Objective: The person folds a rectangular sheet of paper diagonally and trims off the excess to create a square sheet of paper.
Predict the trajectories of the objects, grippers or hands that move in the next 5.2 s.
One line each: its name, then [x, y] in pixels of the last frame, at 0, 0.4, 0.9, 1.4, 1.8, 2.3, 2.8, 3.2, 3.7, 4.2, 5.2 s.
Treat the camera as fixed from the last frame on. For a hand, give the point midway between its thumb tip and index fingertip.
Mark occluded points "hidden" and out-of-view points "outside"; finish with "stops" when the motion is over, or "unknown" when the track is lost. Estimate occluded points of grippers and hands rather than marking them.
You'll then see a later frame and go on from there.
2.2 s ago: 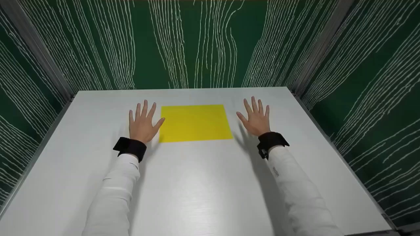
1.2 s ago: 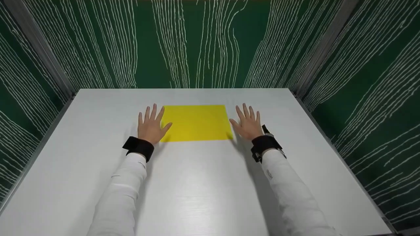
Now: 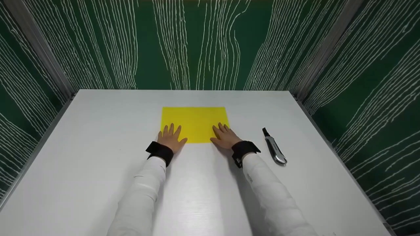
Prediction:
yellow sheet of paper: [195, 124] [195, 125] [198, 129] [199, 138] [199, 144] [199, 148] [199, 150] [199, 151] stops
right hand: [221, 131] [221, 132] [222, 135] [222, 141] [222, 148] [222, 153] [219, 158] [218, 162] unknown

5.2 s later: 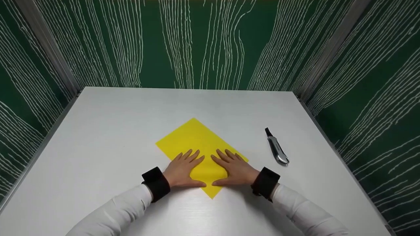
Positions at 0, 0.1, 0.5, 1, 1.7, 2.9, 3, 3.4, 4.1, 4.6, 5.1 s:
yellow sheet of paper: [202, 151] [202, 152] [202, 152] [202, 151] [201, 149] [200, 144] [199, 144] [199, 142] stops
right hand: [221, 168] [221, 168] [225, 171] [233, 170] [233, 167] [240, 156] [239, 155] [238, 150] [238, 149] [237, 147] [218, 152]

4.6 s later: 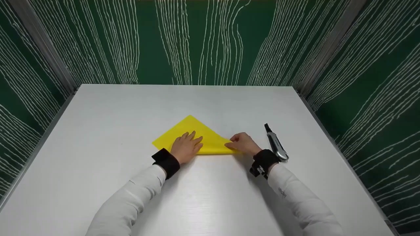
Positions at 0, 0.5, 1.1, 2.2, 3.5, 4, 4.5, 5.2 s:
right hand: [236, 143] [217, 149] [211, 155] [210, 154] unknown

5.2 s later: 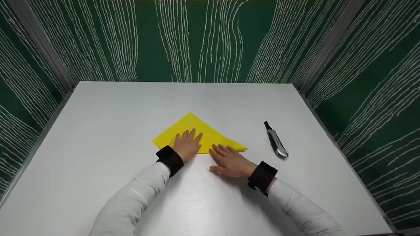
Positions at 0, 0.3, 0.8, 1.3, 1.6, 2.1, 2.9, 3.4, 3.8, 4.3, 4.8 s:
left hand: [210, 139] [210, 139] [214, 151] [215, 157] stops

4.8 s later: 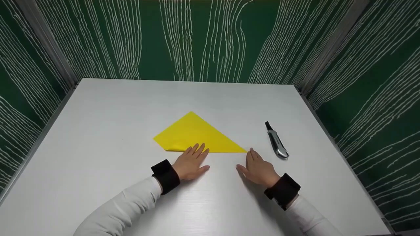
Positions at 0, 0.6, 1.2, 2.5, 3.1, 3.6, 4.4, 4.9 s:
right hand: [252, 158] [229, 157] [219, 157] unknown

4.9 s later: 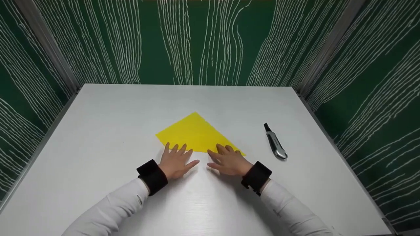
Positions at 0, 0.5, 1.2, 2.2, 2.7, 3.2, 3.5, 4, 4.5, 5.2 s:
yellow sheet of paper: [198, 136] [200, 130] [203, 129] [200, 125] stops
left hand: [203, 155] [200, 143] [201, 137] unknown
right hand: [217, 156] [214, 155] [211, 153] [214, 147] [214, 147] [212, 149] [212, 149] [217, 152] [226, 160] [232, 165]

